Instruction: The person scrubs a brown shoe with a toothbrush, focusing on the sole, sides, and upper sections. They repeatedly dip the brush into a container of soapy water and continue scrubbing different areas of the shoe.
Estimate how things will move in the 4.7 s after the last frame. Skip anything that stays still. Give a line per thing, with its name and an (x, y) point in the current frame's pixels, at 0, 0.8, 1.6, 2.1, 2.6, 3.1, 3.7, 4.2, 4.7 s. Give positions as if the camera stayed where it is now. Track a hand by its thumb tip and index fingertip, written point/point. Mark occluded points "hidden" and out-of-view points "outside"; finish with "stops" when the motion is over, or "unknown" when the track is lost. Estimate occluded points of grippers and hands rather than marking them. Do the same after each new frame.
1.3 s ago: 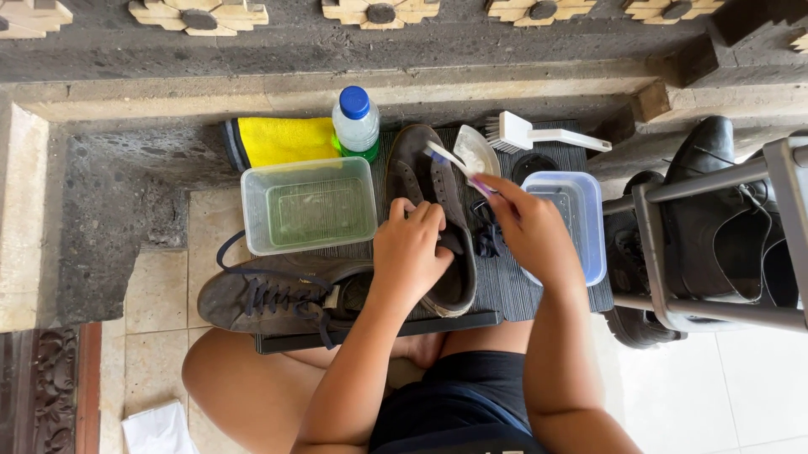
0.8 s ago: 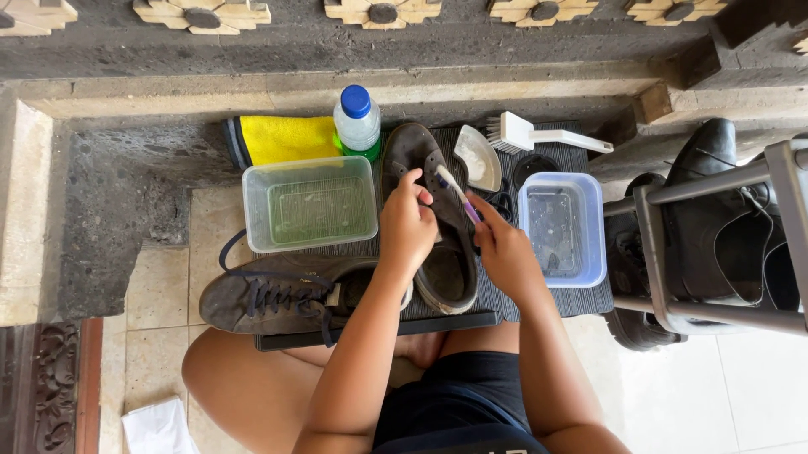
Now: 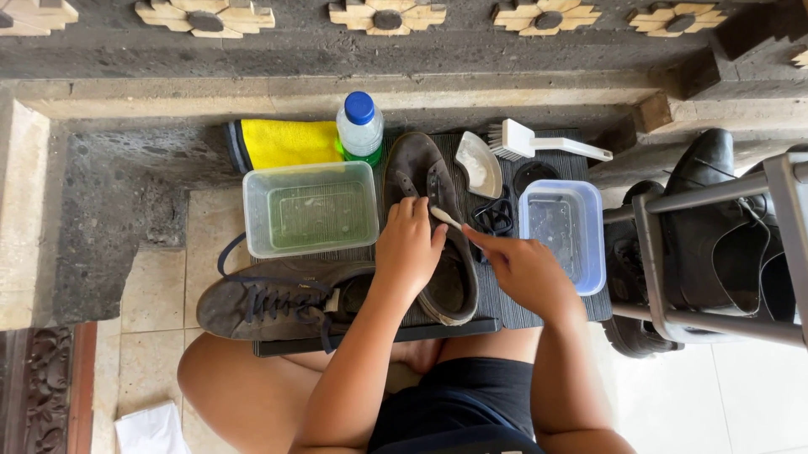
white and purple toothbrush: (462, 228) (469, 228) (472, 216) (452, 185) (459, 182) (453, 188) (455, 195) (311, 210) (359, 195)
left hand: (443, 227)/(423, 201) (443, 233)/(427, 225) (445, 238)/(429, 230) (442, 236)/(429, 227) (443, 236)/(430, 227) (443, 237)/(429, 229) (445, 235)/(430, 227) (432, 239)/(428, 228) (441, 232)/(433, 198)
right hand: (493, 253)/(463, 233) (501, 256)/(471, 233) (497, 248)/(475, 222) (470, 212)/(453, 185) (475, 213)/(461, 186) (474, 216)/(456, 191) (479, 222)/(457, 199) (335, 208)/(323, 207) (379, 200)/(370, 193)

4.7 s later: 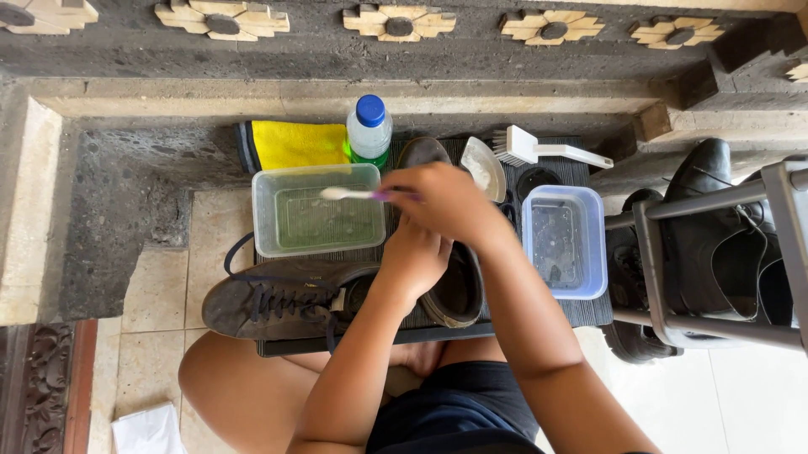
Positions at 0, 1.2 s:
white and purple toothbrush: (369, 194) (445, 162)
left hand: (446, 233)/(439, 200) (456, 247)/(427, 210)
right hand: (388, 200)/(378, 193) (461, 178)/(451, 169)

